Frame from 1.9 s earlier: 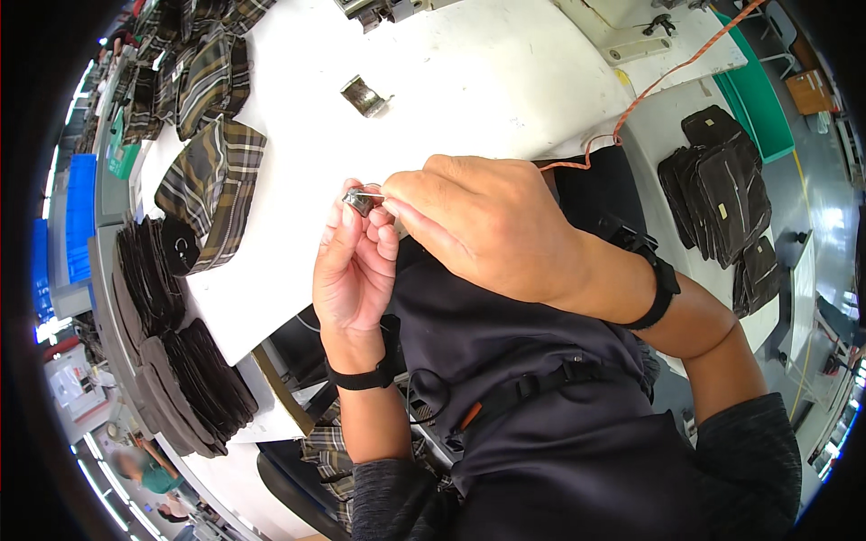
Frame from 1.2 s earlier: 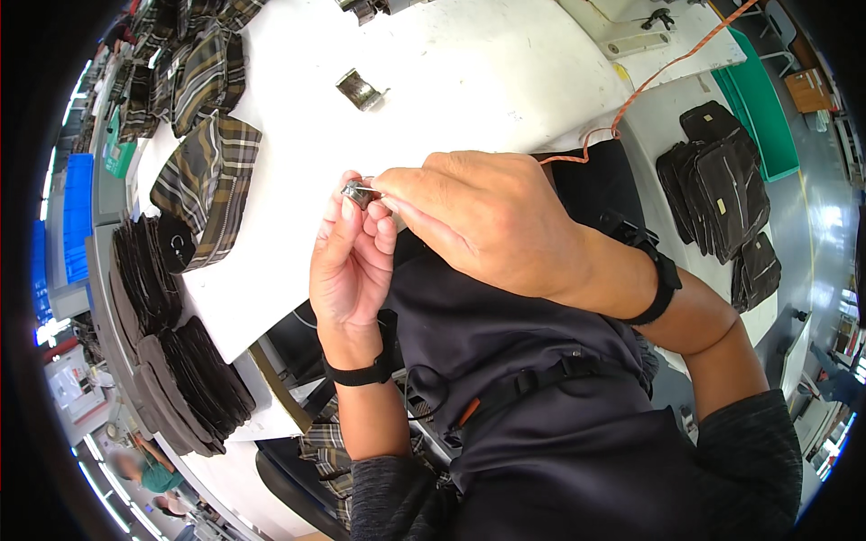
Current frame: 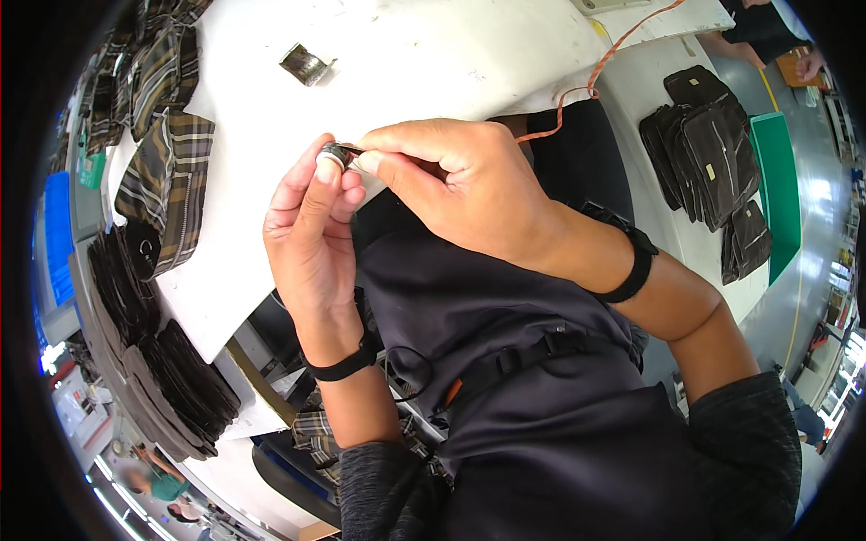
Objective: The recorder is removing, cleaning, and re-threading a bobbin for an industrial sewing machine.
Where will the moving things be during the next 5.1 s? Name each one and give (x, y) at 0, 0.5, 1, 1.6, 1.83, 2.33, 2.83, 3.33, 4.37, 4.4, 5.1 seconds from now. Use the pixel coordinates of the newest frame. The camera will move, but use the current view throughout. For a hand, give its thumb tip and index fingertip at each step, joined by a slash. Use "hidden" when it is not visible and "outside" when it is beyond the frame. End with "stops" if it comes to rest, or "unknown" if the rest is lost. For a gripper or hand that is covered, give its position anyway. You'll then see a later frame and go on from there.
small metal bobbin case with thread: (334, 156) (331, 151) (291, 166) (291, 173) hidden hidden hidden hidden hidden hidden hidden
blue thread snips with black blades: (357, 150) (436, 248) (499, 172) (460, 31) stops
left hand: (320, 170)/(321, 139) (320, 161)/(312, 140) (274, 183)/(287, 143) (269, 188)/(287, 147) (401, 294)/(404, 278) (412, 374)/(409, 360) (407, 352)/(415, 323) (449, 365)/(457, 331) (535, 445)/(534, 415) (532, 445)/(531, 416) (491, 439)/(497, 400)
right hand: (386, 162)/(371, 150) (368, 163)/(356, 159) (407, 79)/(399, 80) outside (422, 300)/(389, 263) (470, 358)/(458, 365) (510, 325)/(485, 337) (609, 340)/(578, 343) (536, 405)/(534, 363) (543, 411)/(540, 369) (624, 393)/(619, 357)

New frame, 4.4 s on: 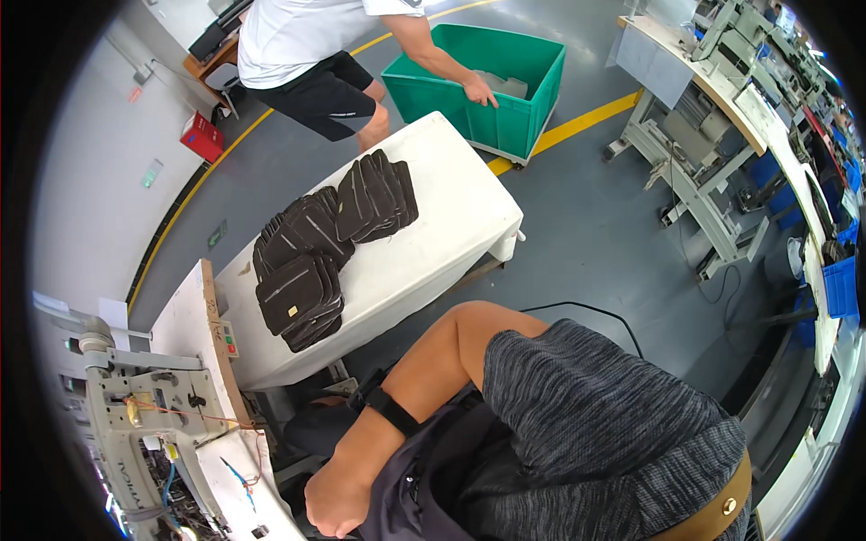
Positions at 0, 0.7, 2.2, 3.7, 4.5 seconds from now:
small metal bobbin case with thread: hidden hidden (314, 520) (320, 537) outside
blue thread snips with black blades: (245, 483) (245, 483) (245, 483) (245, 483) (249, 466)
left hand: outside outside (308, 526)/(308, 513) (319, 538)/(316, 532) outside
right hand: (345, 540)/(340, 527) (320, 515)/(321, 501) (266, 453)/(264, 448) (254, 460)/(255, 453) (231, 461)/(221, 453)

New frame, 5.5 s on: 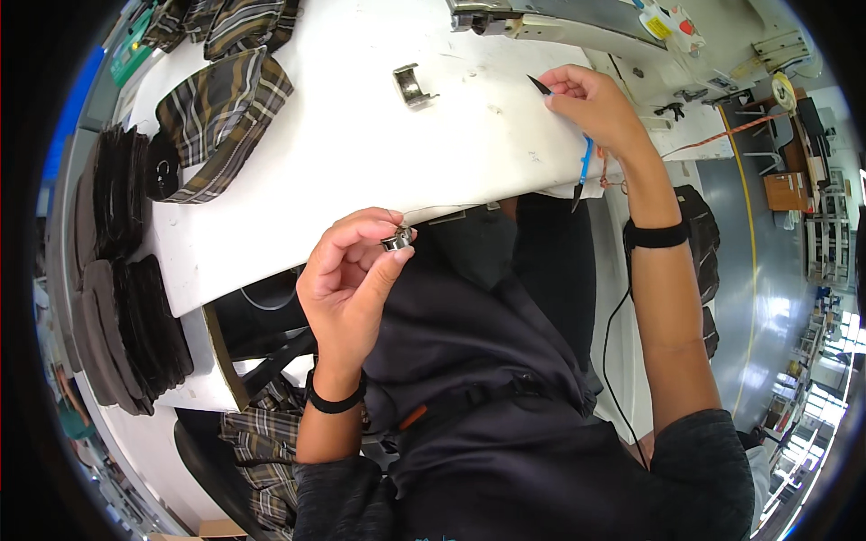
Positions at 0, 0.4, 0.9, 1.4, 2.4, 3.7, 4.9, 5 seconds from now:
small metal bobbin case with thread: (396, 239) (412, 244) (406, 250) (413, 255) (385, 226) (396, 226) stops
blue thread snips with black blades: (587, 139) (587, 137) (565, 183) (488, 260) (496, 249) (483, 226) (467, 276) (468, 276)
left hand: (402, 252)/(386, 227) (408, 257)/(404, 237) (401, 256)/(392, 238) (402, 263)/(402, 251) (381, 237)/(374, 206) (395, 236)/(388, 206) stops
right hand: (550, 103)/(541, 85) (551, 97)/(547, 83) (524, 147)/(514, 135) (439, 241)/(422, 241) (454, 224)/(438, 224) (457, 218)/(446, 199) (440, 223)/(428, 216) (445, 224)/(434, 225)

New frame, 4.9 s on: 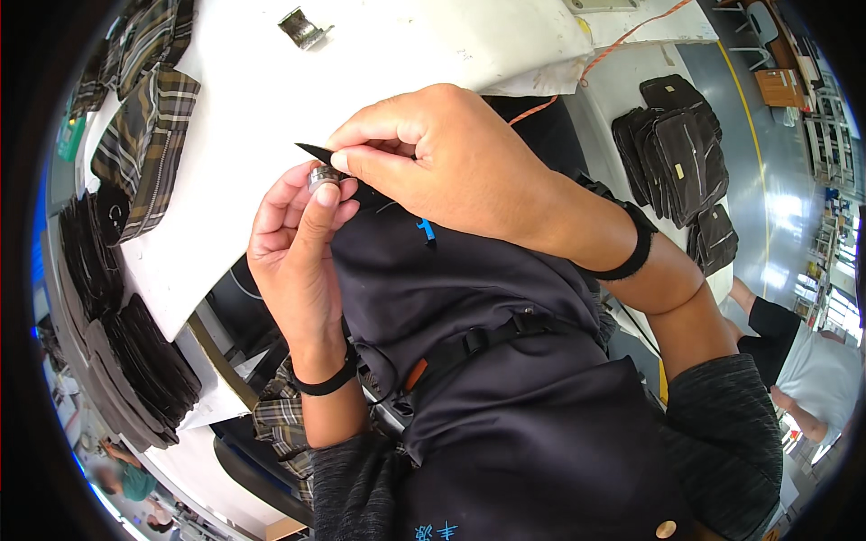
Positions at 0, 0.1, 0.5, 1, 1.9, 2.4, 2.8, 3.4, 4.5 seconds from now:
blue thread snips with black blades: (413, 210) (413, 210) (385, 168) (387, 167) (414, 213) stops
right hand: (350, 158)/(341, 155) (355, 157)/(348, 163) (354, 168)/(346, 150) (358, 167)/(347, 153) (364, 163)/(361, 170) (361, 156)/(361, 162) (367, 158)/(372, 170) stops

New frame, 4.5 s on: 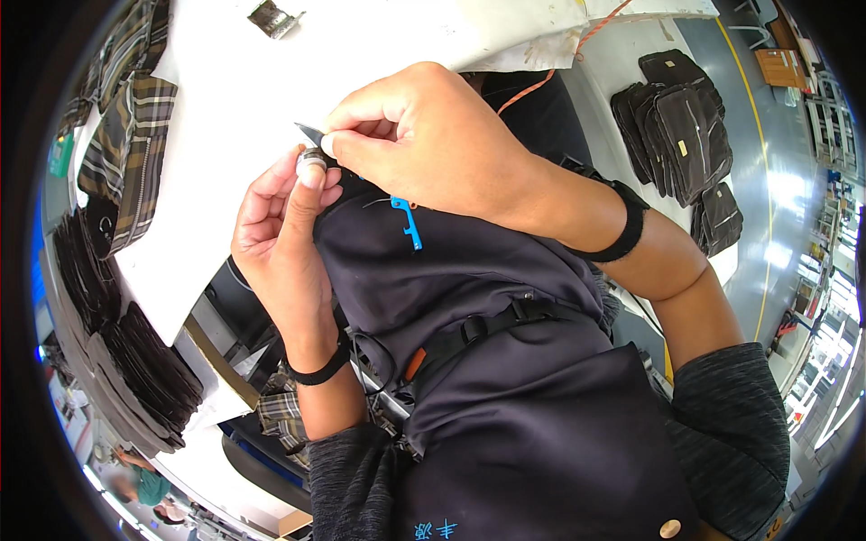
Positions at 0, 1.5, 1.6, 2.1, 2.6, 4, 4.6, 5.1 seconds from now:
small metal bobbin case with thread: (313, 160) (311, 160) (312, 161) (320, 160) (319, 161) (266, 172) (277, 188) (399, 256)
blue thread snips with black blades: (398, 202) (394, 205) (395, 205) (398, 200) (400, 204) (505, 103) outside outside
left hand: (307, 170)/(298, 150) (304, 174)/(295, 149) (306, 175)/(296, 150) (314, 172)/(302, 151) (320, 173)/(302, 151) (248, 191)/(259, 150) (259, 202)/(265, 159) (398, 267)/(414, 229)
right hand: (342, 142)/(347, 155) (344, 148)/(361, 160) (347, 149)/(360, 159) (356, 144)/(364, 162) (355, 147)/(367, 160) (404, 9)/(393, 33) outside (443, 307)/(373, 239)

